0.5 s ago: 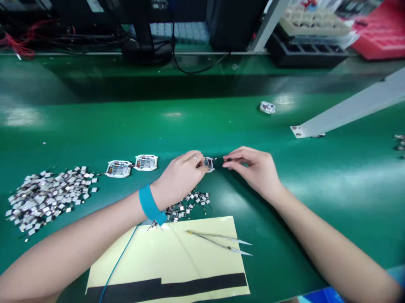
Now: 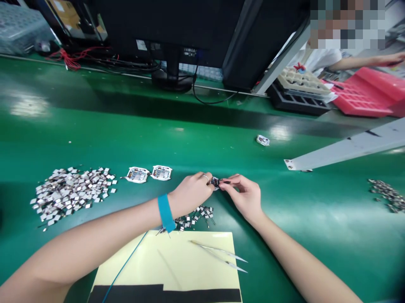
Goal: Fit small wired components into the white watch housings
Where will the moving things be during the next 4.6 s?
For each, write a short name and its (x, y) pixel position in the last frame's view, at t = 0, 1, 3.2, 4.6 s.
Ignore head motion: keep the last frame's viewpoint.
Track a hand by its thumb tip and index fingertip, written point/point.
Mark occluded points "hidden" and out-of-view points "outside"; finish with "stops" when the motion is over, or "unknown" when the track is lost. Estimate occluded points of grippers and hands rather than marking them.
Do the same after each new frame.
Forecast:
white watch housing with circuit board: (215, 183) (207, 176) (214, 180) (214, 185)
left hand: (207, 189)/(211, 188) (203, 185)/(214, 176) (223, 198)/(225, 149) (224, 212)/(228, 156)
right hand: (221, 185)/(226, 186) (234, 176)/(234, 178) (207, 165)/(204, 164) (226, 184)/(223, 186)

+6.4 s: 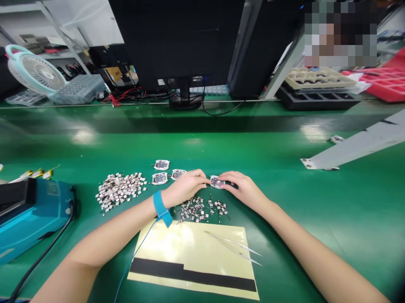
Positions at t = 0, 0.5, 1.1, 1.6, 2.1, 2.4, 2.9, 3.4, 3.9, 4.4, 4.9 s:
left hand: (207, 185)/(212, 183) (211, 188)/(215, 189) (206, 181)/(210, 183) (214, 183)/(216, 182) stops
right hand: (221, 186)/(217, 180) (220, 183)/(220, 185) (224, 177)/(225, 178) (218, 188)/(216, 174) (220, 187)/(219, 178) (221, 187)/(219, 178) (221, 187)/(219, 180) (220, 187)/(219, 180) (230, 176)/(223, 175) (227, 180)/(227, 179) (222, 183)/(221, 185)

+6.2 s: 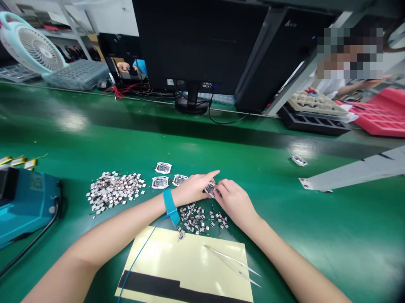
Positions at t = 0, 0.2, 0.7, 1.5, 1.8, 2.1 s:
white watch housing with circuit board: (211, 189) (216, 189) (222, 193) (226, 196) (224, 196) (213, 183)
left hand: (211, 196)/(221, 172) (217, 198)/(224, 167) (222, 203)/(228, 171) (229, 208)/(229, 175) (228, 210)/(230, 176) (216, 196)/(209, 164)
right hand: (216, 190)/(217, 192) (222, 187)/(222, 188) (228, 189)/(221, 188) (232, 190)/(233, 193) (228, 189)/(230, 196) (238, 194)/(226, 182)

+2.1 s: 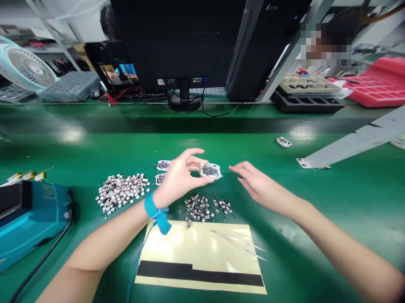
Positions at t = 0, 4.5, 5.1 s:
white watch housing with circuit board: (211, 172) hidden (134, 146)
left hand: (215, 182)/(206, 154) (217, 243)/(207, 218) (148, 146)/(148, 140)

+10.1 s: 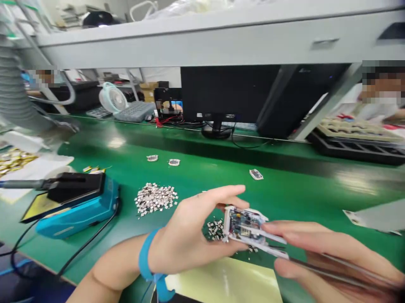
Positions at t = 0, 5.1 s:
white watch housing with circuit board: (245, 226) (184, 166)
left hand: (245, 247)/(245, 188) (208, 206)/(214, 186)

